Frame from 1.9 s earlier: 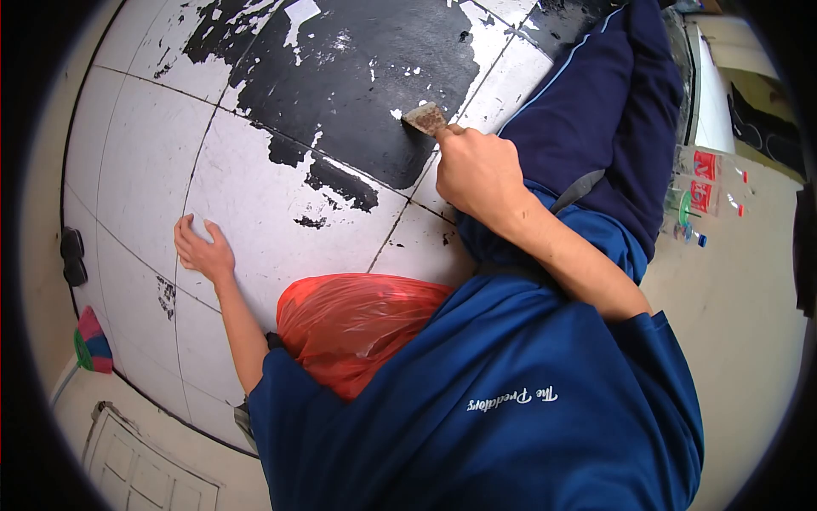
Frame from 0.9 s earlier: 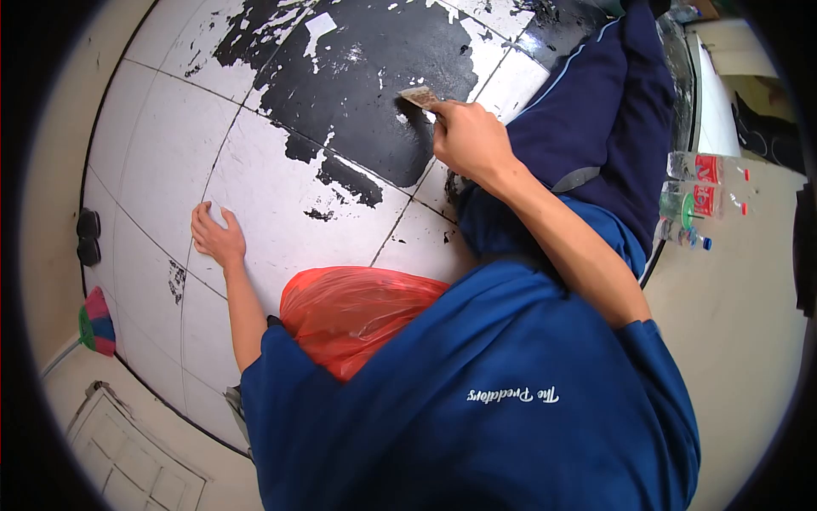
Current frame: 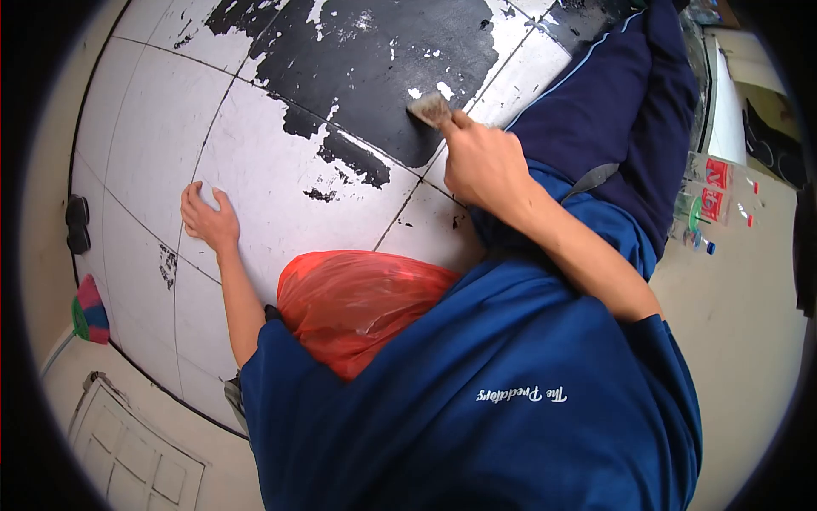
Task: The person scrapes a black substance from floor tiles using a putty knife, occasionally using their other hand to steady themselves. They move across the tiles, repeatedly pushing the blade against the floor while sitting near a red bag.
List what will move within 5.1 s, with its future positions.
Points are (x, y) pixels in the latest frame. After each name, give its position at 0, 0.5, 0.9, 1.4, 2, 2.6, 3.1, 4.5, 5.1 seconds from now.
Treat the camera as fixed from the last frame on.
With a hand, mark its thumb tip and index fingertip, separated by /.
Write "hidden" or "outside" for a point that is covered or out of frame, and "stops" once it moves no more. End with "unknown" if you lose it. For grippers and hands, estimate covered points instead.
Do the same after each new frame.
rusty putty knife: (439, 116) (437, 111) (434, 105) (432, 103) (428, 112) (418, 88) (425, 109) (430, 48) (434, 108)
right hand: (457, 156)/(457, 138) (460, 145)/(453, 131) (462, 132)/(452, 121) (457, 144)/(456, 132) (459, 136)/(445, 123) (447, 140)/(439, 114) (454, 145)/(443, 127) (457, 78)/(444, 61) (454, 149)/(459, 141)

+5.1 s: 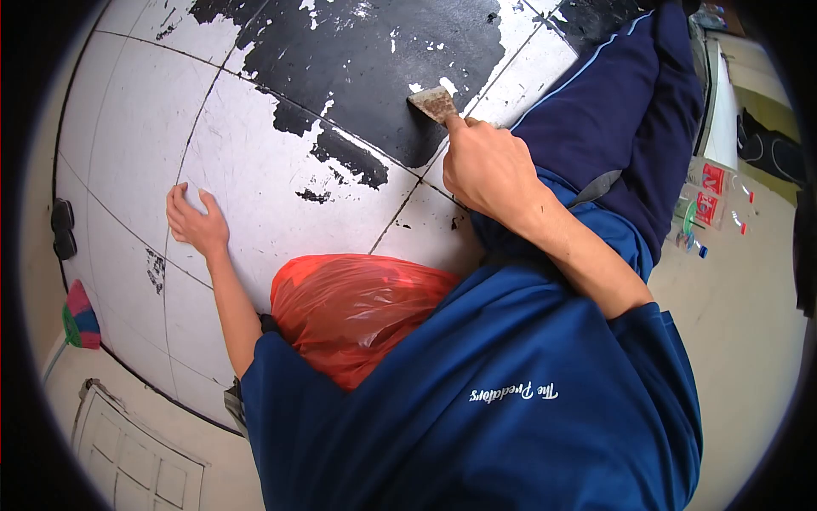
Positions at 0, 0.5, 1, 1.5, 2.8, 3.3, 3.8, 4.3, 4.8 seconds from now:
rusty putty knife: (442, 110) (447, 106) (453, 109) (446, 98) (451, 92) (433, 105) (439, 116) (459, 97) (424, 116)
right hand: (462, 155)/(466, 147) (469, 146)/(465, 127) (476, 148)/(471, 123) (467, 138)/(456, 113) (467, 134)/(468, 125) (451, 146)/(453, 143) (463, 133)/(467, 113) (478, 117)/(471, 116) (450, 147)/(441, 116)

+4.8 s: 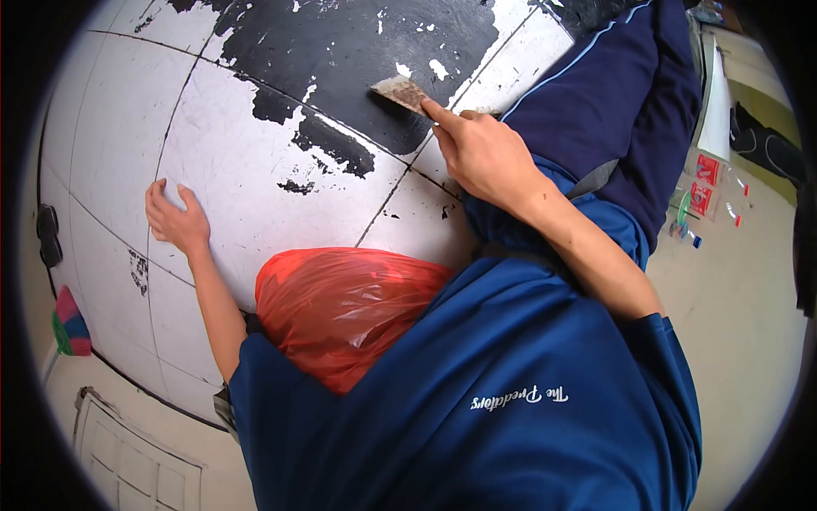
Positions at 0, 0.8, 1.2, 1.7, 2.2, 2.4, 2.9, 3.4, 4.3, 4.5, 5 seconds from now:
rusty putty knife: (414, 100) (405, 93) (405, 89) (398, 82) (402, 77) (400, 97) (437, 85) (436, 80) (445, 77) (475, 86) (492, 76)
right hand: (442, 133)/(432, 100) (423, 121)/(423, 98) (431, 131)/(428, 109) (420, 109)/(412, 93) (426, 109)/(423, 92) (423, 119)/(420, 99) (460, 112)/(457, 78) (454, 120)/(453, 107) (469, 121)/(457, 85) (500, 111)/(492, 78) (513, 96)/(502, 83)

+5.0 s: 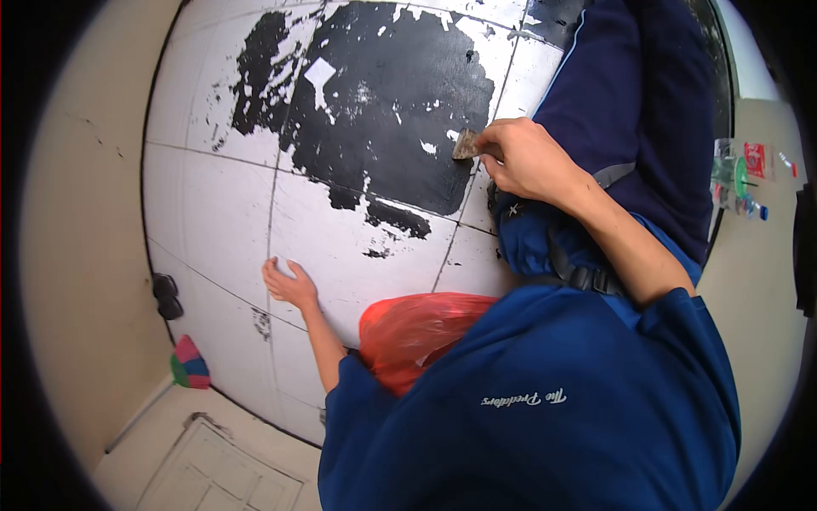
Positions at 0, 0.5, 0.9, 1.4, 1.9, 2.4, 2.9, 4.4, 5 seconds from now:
rusty putty knife: (471, 146) (464, 132) (441, 145) (447, 150) (429, 159) (434, 165) (426, 172) (418, 166) (412, 170)
left hand: (289, 262)/(272, 259) (289, 303)/(284, 311) stops
right hand: (492, 156)/(483, 146) (490, 155)/(475, 139) (463, 160)/(449, 149) (473, 164)/(463, 148) (458, 205)/(451, 191) (441, 194)/(445, 181) (441, 205)/(441, 188) (444, 224)/(436, 195) (429, 218)/(434, 206)

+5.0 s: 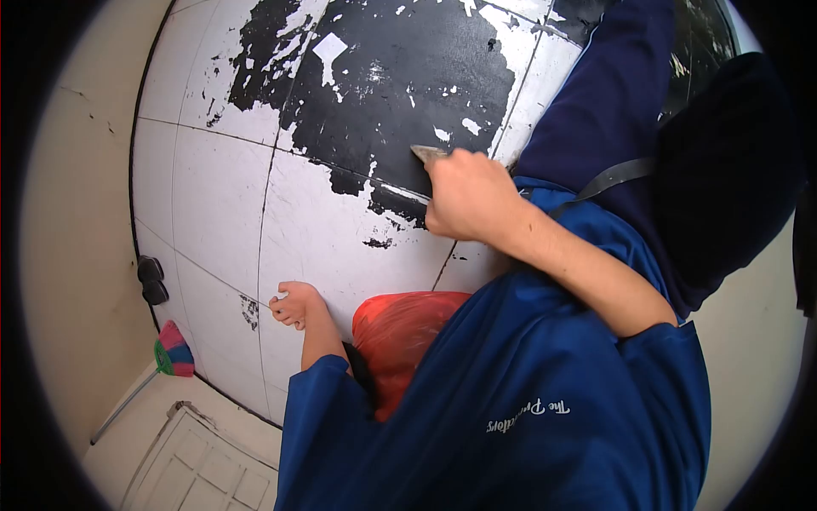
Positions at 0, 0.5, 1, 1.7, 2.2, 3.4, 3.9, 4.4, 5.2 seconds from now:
rusty putty knife: (431, 156) (448, 181) (455, 158) (445, 147) (449, 143) (474, 112) (460, 109) (469, 98) (464, 115)
right hand: (446, 209)/(452, 196) (462, 236)/(456, 216) (462, 204)/(463, 192) (447, 195)/(449, 186) (466, 204)/(454, 182) (483, 90)/(497, 69) (477, 87)/(491, 67) (480, 86)/(497, 62) (477, 102)/(490, 82)

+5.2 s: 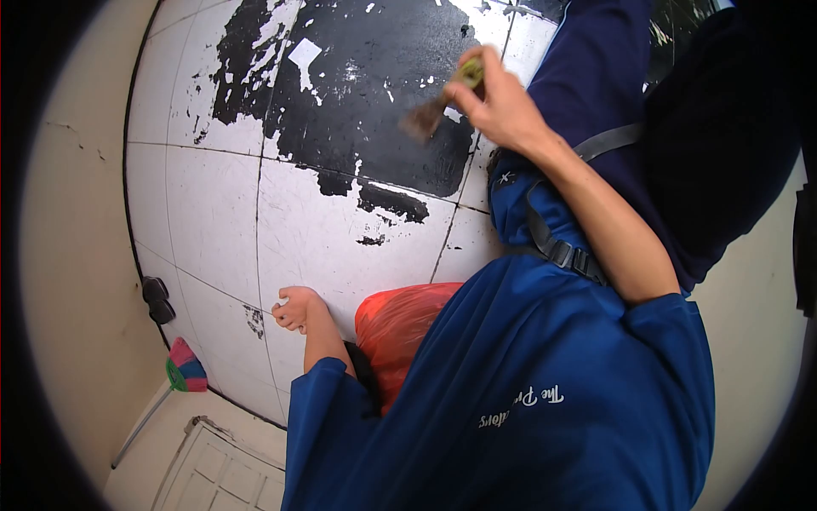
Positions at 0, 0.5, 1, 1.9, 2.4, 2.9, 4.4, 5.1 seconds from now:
rusty putty knife: (439, 103) (438, 87) (431, 72) (431, 88) (433, 154) (432, 104) (435, 106) (447, 104)
right hand: (450, 89)/(462, 67) (458, 65)/(471, 45) (454, 60)/(469, 38) (448, 80)/(463, 57) (465, 167)/(459, 143) (461, 119)/(454, 109) (465, 129)/(464, 128) (481, 124)/(475, 121)

